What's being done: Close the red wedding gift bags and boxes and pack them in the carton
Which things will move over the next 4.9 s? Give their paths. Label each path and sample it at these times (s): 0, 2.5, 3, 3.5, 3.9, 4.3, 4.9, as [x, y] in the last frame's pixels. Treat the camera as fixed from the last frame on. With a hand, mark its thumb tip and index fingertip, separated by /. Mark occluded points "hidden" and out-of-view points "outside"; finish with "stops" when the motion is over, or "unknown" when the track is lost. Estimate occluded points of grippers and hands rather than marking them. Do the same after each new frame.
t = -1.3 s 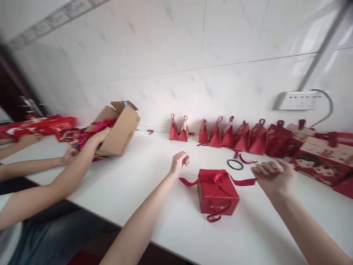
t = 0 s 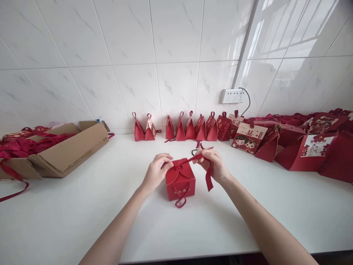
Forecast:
red square gift box with ribbon: [180, 181] hidden [181, 189] [185, 193] [183, 194] [182, 192] [183, 189]

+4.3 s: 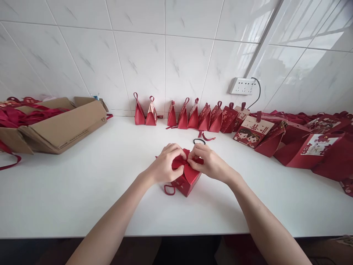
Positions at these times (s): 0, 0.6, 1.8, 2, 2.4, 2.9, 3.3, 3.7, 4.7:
red square gift box with ribbon: [184, 175] [185, 173] [184, 178] [183, 179] [184, 180] [185, 177] [184, 178] [182, 180] [178, 186]
left hand: [181, 165]/[185, 163] [184, 159]/[183, 163] [178, 156]/[176, 158] [170, 152]/[171, 151] [157, 136]/[153, 139] [147, 131]/[146, 128] [147, 129]/[144, 128] [147, 131]/[144, 130] [144, 130]/[143, 126]
right hand: [192, 159]/[192, 163] [191, 154]/[190, 159] [190, 166]/[190, 164] [190, 165]/[192, 165] [190, 167]/[193, 167] [189, 166]/[193, 166] [190, 161]/[192, 161] [195, 158]/[197, 158] [231, 163]/[226, 156]

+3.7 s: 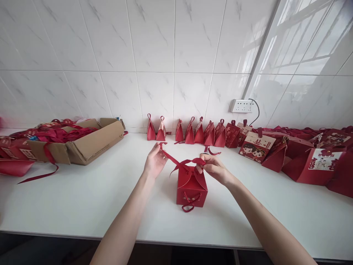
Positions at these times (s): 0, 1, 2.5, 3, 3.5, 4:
red square gift box with ribbon: [191, 188] [189, 189] [191, 187] [192, 187] [194, 184] [197, 177]
left hand: [161, 145]/[159, 145] [160, 144]/[158, 142] [152, 141]/[154, 143] [150, 142]/[150, 144] [193, 124]/[191, 129] [197, 124]/[195, 127]
right hand: [202, 168]/[204, 168] [226, 166]/[224, 162] [228, 193]/[226, 193] [273, 177]/[262, 174] [201, 134]/[208, 147] [211, 124]/[211, 133]

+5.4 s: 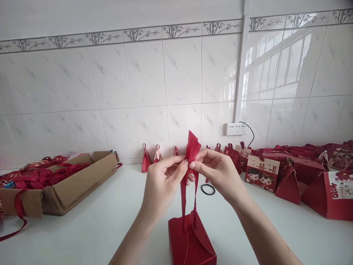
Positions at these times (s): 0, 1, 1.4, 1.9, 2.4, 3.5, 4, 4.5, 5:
red square gift box with ribbon: [191, 243] [189, 250] [189, 253] [190, 248] [192, 260] outside outside outside [196, 260]
left hand: [188, 161]/[194, 163] [183, 155]/[189, 163] [185, 158]/[190, 168] [190, 160]/[194, 173] [167, 177]/[171, 183] [182, 175]/[187, 178] [186, 176]/[191, 181] [144, 212]/[145, 217] [157, 229]/[158, 216]
right hand: [189, 163]/[193, 166] [190, 187]/[185, 192] [185, 181]/[193, 169] [196, 180]/[197, 184] [203, 181]/[211, 190] [193, 213]/[200, 223] [198, 197]/[188, 184] [274, 228]/[262, 214] [260, 245]/[252, 232]

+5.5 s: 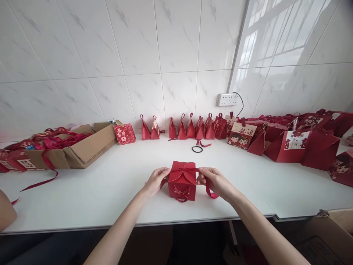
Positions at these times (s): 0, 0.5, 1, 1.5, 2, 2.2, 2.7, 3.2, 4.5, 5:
red square gift box with ribbon: [183, 182] [183, 182] [186, 185] [189, 188] [189, 190] [190, 189] [190, 189] [189, 188] [190, 191] [192, 191]
left hand: [173, 169]/[168, 179] [169, 171]/[167, 178] [173, 180]/[169, 191] [174, 182]/[169, 191] [178, 177]/[179, 171] [181, 170]/[176, 171] [186, 164]/[176, 173] [187, 158]/[185, 162] [184, 173]/[186, 175] [187, 172]/[191, 177]
right hand: [198, 166]/[203, 180] [202, 173]/[204, 185] [206, 172]/[211, 188] [188, 169]/[183, 175] [186, 171]/[184, 170] [187, 171]/[185, 171] [188, 171]/[184, 171] [188, 172]/[186, 175] [190, 171]/[190, 172] [191, 170]/[190, 172]

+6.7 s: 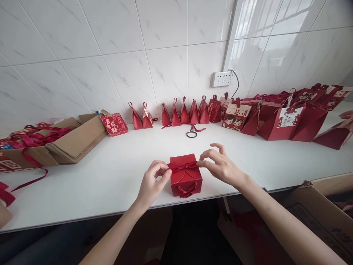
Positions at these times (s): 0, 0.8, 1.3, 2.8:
red square gift box with ribbon: [185, 176] [187, 181] [186, 179] [171, 171]
left hand: [170, 170]/[169, 175] [170, 174]/[168, 180] [192, 197]/[180, 177] [176, 195]/[179, 179]
right hand: [212, 158]/[199, 163] [215, 169]/[205, 174] [206, 185]/[203, 185] [179, 175]/[184, 189]

